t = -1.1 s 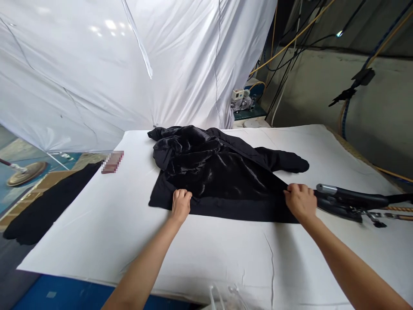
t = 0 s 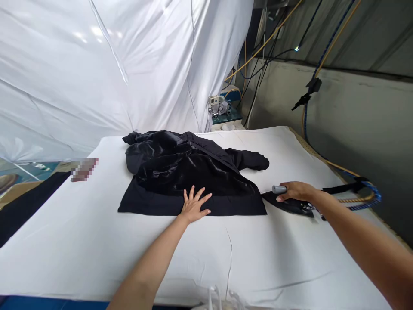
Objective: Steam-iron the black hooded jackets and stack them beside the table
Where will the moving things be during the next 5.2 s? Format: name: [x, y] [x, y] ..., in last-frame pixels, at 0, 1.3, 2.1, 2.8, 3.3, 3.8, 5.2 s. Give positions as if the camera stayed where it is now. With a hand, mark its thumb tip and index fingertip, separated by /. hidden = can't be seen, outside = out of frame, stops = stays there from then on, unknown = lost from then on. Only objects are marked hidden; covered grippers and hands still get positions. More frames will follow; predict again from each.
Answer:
black hooded jacket: [187, 175] [187, 175] [173, 170] [170, 170] [173, 170] [171, 170] [164, 172]
steam iron with hose: [293, 201] [234, 202] [174, 200] [142, 201] [126, 199] [121, 196] [130, 194]
left hand: [208, 211]/[210, 194] [176, 202]/[174, 192] [127, 190]/[131, 187] [139, 184]/[146, 177] [137, 173]/[136, 171] [126, 172]/[129, 170] [111, 194]/[116, 193]
right hand: [278, 194]/[283, 189] [220, 201]/[228, 193] [168, 198]/[182, 191] [140, 199]/[157, 191] [126, 193]/[142, 190] [122, 188]/[138, 187] [128, 183]/[146, 183]

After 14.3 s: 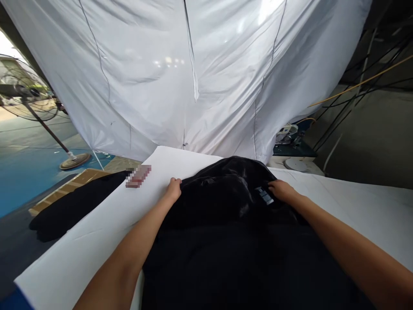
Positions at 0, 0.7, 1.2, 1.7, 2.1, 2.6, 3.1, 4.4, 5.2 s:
black hooded jacket: [232, 232] [221, 215] [252, 262] [245, 241] [231, 228] [240, 234] [237, 235] [229, 253] [233, 256]
left hand: [180, 193]/[182, 186] [178, 174]/[181, 174] [191, 221]/[194, 216] [190, 200]/[193, 197] [180, 200]/[174, 191] [165, 199]/[160, 205] [162, 195]/[150, 193] [159, 209]/[156, 198] [209, 242]/[205, 219]

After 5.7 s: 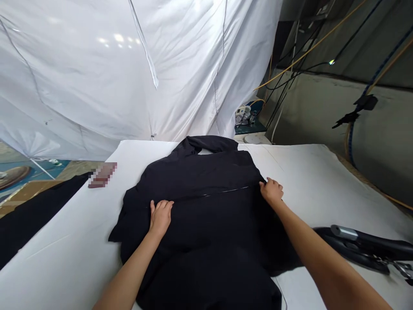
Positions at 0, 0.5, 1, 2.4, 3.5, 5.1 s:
black hooded jacket: [206, 217] [215, 214] [210, 214] [209, 215] [209, 215] [203, 200]
steam iron with hose: [360, 248] [360, 248] [360, 248] [373, 255] [260, 182] [144, 188]
left hand: [170, 207]/[175, 203] [173, 201]/[178, 199] [190, 199]/[191, 199] [219, 203]/[219, 192] [159, 203]/[156, 191] [131, 190]/[130, 192]
right hand: [259, 182]/[263, 179] [262, 176]/[264, 175] [249, 181]/[249, 180] [335, 217]/[332, 209] [249, 173]/[261, 175] [147, 188]/[158, 182]

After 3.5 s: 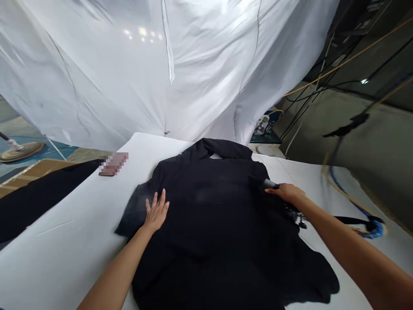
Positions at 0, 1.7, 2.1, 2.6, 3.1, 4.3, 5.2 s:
black hooded jacket: [216, 220] [210, 205] [207, 204] [209, 214] [209, 214] [209, 214] [211, 237]
steam iron with hose: [279, 200] [162, 187] [174, 156] [176, 160] [248, 164] [279, 269] outside
left hand: [167, 202]/[165, 189] [141, 184]/[139, 186] [135, 187]/[135, 188] [140, 187]/[144, 187] [155, 187]/[152, 182] [166, 208]/[162, 195] [132, 262]/[123, 243]
right hand: [264, 186]/[275, 190] [158, 185]/[168, 180] [169, 153]/[180, 153] [171, 159]/[181, 158] [242, 159]/[253, 162] [266, 244]/[276, 250] [206, 277]/[215, 257]

